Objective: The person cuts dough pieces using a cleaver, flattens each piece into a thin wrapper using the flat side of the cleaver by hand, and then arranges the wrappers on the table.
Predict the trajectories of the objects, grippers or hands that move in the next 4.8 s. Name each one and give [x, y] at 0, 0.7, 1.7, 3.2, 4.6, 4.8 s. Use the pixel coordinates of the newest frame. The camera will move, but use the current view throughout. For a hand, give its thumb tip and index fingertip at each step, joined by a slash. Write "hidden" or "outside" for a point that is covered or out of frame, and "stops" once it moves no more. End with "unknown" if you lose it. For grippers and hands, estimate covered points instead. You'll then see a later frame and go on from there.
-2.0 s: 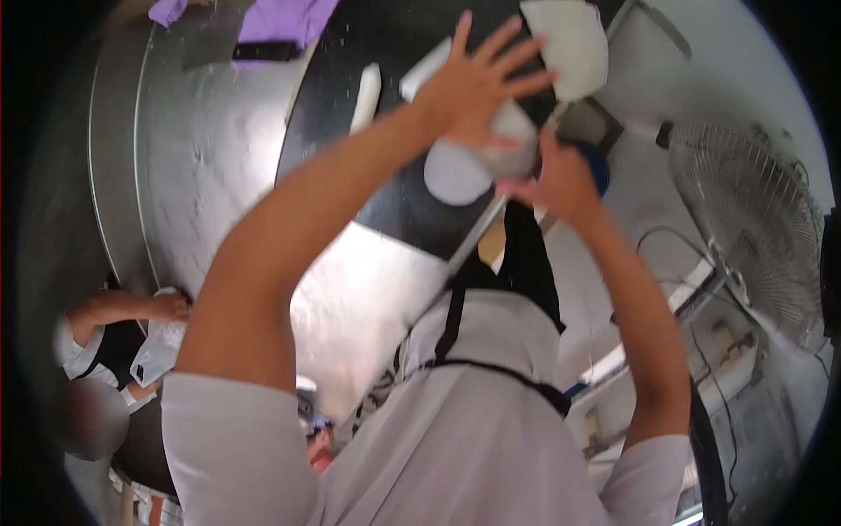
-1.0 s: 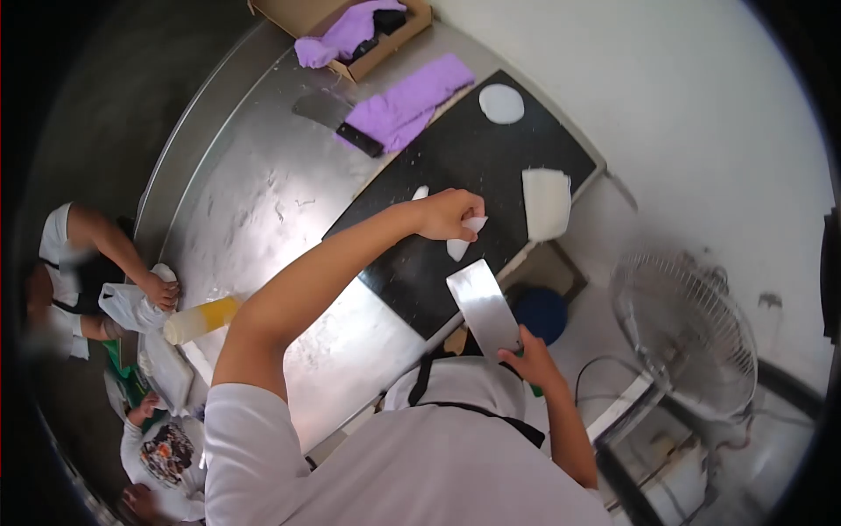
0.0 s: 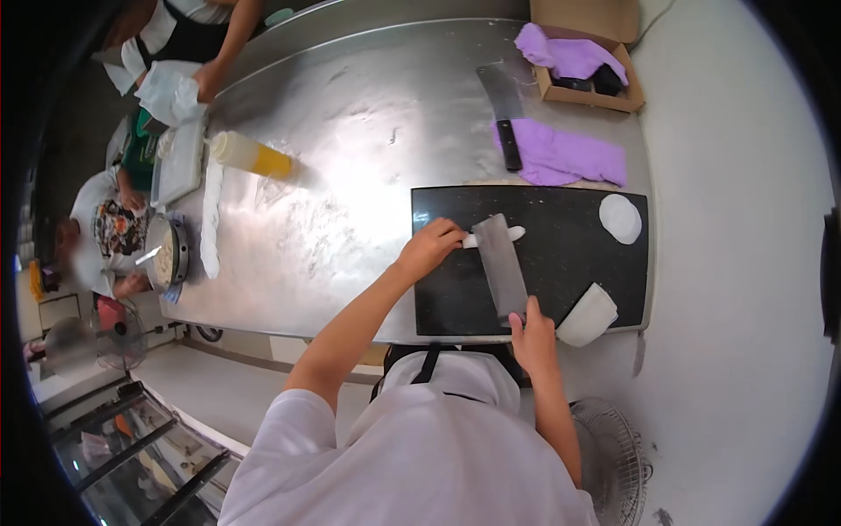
green-handled cleaver: [503, 274] [534, 366] [579, 331] [479, 327] [515, 328] [519, 323]
white dough piece: hidden [475, 315] hidden hidden [499, 319] [499, 319]
left hand: [456, 244]/[464, 231] [478, 305]/[488, 298] [509, 356]/[525, 322] [488, 344]/[535, 328] [526, 335]/[569, 307] [530, 327]/[575, 295]
right hand: [513, 315]/[525, 303] [504, 385]/[520, 382] [569, 347]/[563, 351] [462, 337]/[497, 341] [493, 353]/[530, 342] [500, 349]/[533, 338]

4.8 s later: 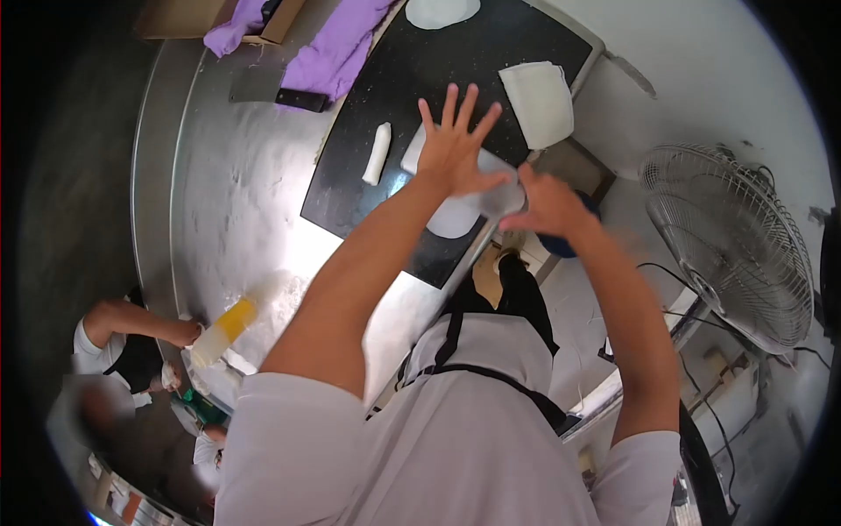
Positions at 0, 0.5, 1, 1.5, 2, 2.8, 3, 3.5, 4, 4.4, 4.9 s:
green-handled cleaver: [490, 185] [478, 209] [492, 208] [450, 270] [501, 190] [423, 159] [406, 170] [537, 217] [621, 133] [559, 76] [574, 126]
white dough piece: [452, 217] [452, 217] [452, 226] [446, 186] outside [437, 13] stops
left hand: [505, 176]/[497, 105] [493, 197]/[510, 134] [451, 210]/[486, 193] [443, 173]/[452, 161] outside [366, 188]/[358, 172] [367, 188]/[360, 174] [454, 220]/[457, 208] [516, 185]/[474, 136] [511, 194]/[480, 158] [488, 177]/[465, 145]
right hand: [503, 226]/[523, 178] [484, 236]/[512, 197] [493, 245]/[504, 216] [484, 298]/[488, 277] [542, 220]/[544, 203] [478, 178]/[480, 159] [456, 195]/[455, 173] [539, 267]/[548, 254] [610, 182]/[597, 175] [573, 103]/[581, 127] [586, 160]/[588, 186]

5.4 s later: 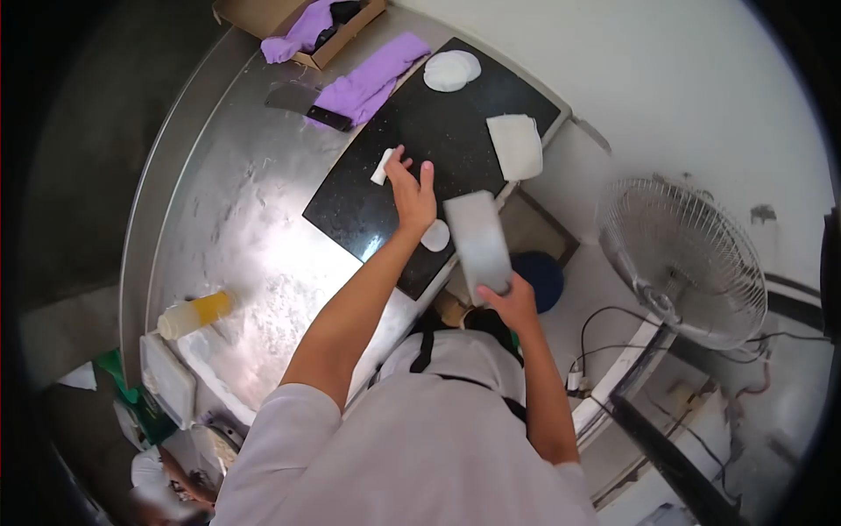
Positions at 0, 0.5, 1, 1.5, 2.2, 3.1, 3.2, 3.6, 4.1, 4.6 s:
green-handled cleaver: [480, 250] [459, 210] [459, 200] [465, 212] [473, 208] [479, 194] [462, 217] [468, 218] [468, 211] [434, 279]
left hand: [433, 164]/[405, 147] [477, 207]/[483, 155] [479, 196]/[492, 145] [477, 202]/[479, 152] [483, 203]/[484, 153] [493, 185]/[482, 124] [471, 218]/[473, 157] [484, 213]/[498, 160] [443, 219]/[474, 205] [430, 220]/[440, 212]
right hand: [479, 287]/[494, 279] [459, 244]/[485, 218] [455, 236]/[483, 212] [471, 245]/[491, 210] [482, 241]/[499, 208] [490, 223]/[505, 191] [473, 256]/[490, 225] [469, 252]/[491, 217] [473, 240]/[481, 221] [448, 314]/[461, 289]

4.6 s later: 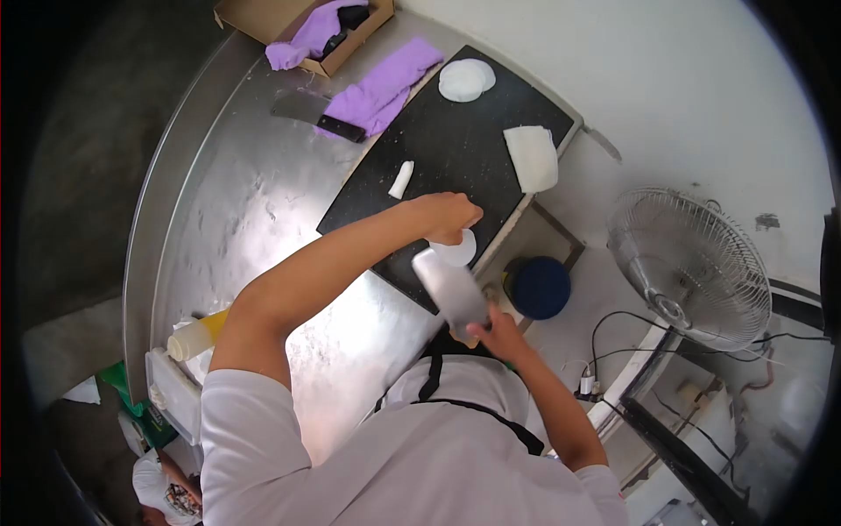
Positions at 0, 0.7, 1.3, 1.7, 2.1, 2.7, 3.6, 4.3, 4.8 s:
green-handled cleaver: [453, 293] [490, 238] [474, 183] [430, 183] [476, 212] [557, 238] [547, 167] [464, 275] [473, 226]
white dough piece: [455, 246] [471, 97] [457, 84] stops
white dough piece: hidden hidden hidden hidden [419, 224] hidden hidden hidden [460, 251]
left hand: [452, 236]/[461, 227] [472, 90]/[465, 79] [391, 197]/[389, 179] [393, 196]/[391, 183] [417, 225]/[411, 218] [506, 236]/[490, 199] [509, 236]/[484, 197] [480, 243]/[465, 197] [491, 217]/[494, 166]
right hand: [469, 327]/[480, 302] [519, 267]/[524, 256] [514, 206]/[510, 194] [473, 204]/[473, 186] [488, 257]/[497, 241] [554, 273]/[558, 270] [545, 194]/[550, 202] [470, 298]/[484, 283] [476, 262]/[499, 234]

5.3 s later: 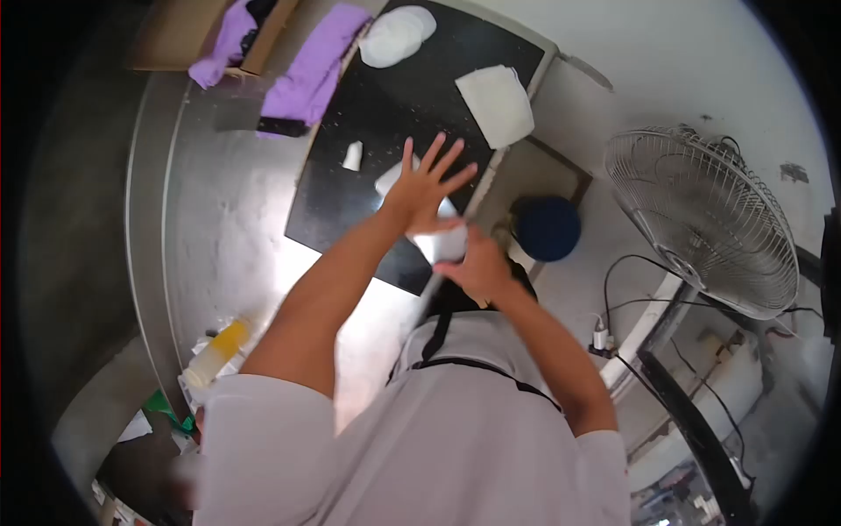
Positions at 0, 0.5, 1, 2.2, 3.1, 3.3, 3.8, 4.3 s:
green-handled cleaver: [436, 234] [452, 231] [459, 204] [452, 207] [455, 223] [439, 266] [473, 227] [461, 184]
white dough piece: [425, 232] [425, 232] [425, 232] [425, 232] [423, 236] [418, 240] [404, 122] [380, 48]
left hand: [463, 215]/[477, 155] [474, 226]/[476, 165] [477, 193]/[467, 132] [467, 203]/[469, 144] [425, 211]/[444, 203] [430, 216]/[435, 208] [408, 128]/[402, 104] [324, 119]/[315, 98]
right hand: [442, 261]/[468, 222] [461, 267]/[477, 218] [476, 240]/[486, 196] [461, 250]/[476, 209] [460, 257]/[469, 230] [453, 297]/[462, 274] [501, 264]/[507, 241] [506, 203]/[507, 186]

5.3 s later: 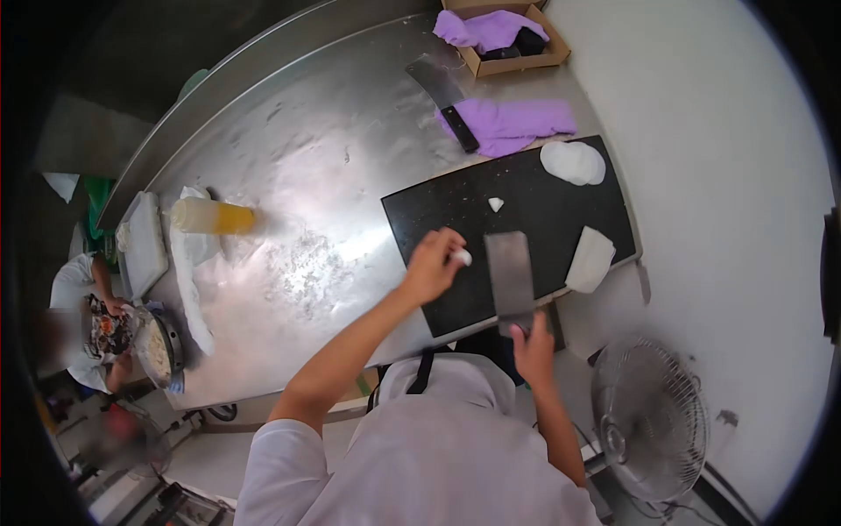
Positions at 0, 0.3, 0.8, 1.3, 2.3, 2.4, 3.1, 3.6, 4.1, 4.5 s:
green-handled cleaver: [510, 281] [552, 346] [611, 286] [584, 274] [494, 310] [510, 301] [521, 284] [525, 288] [519, 293] [532, 285]
white dough piece: [461, 256] [497, 293] hidden hidden hidden hidden [520, 293] stops
left hand: [462, 259]/[460, 244] [487, 285]/[510, 264] [537, 296]/[548, 258] [533, 315]/[539, 279] [513, 314]/[534, 269] [528, 309]/[553, 265] [533, 297]/[574, 263] [531, 295]/[566, 255] [528, 304]/[560, 266] [543, 293]/[574, 255]
right hand: [513, 326]/[530, 317] [531, 381]/[542, 380] [588, 304]/[589, 300] [580, 291]/[585, 291] [488, 339]/[512, 320] [497, 332]/[522, 317] [503, 313]/[532, 303] [514, 323]/[542, 303] [506, 327]/[533, 309] [526, 313]/[554, 292]

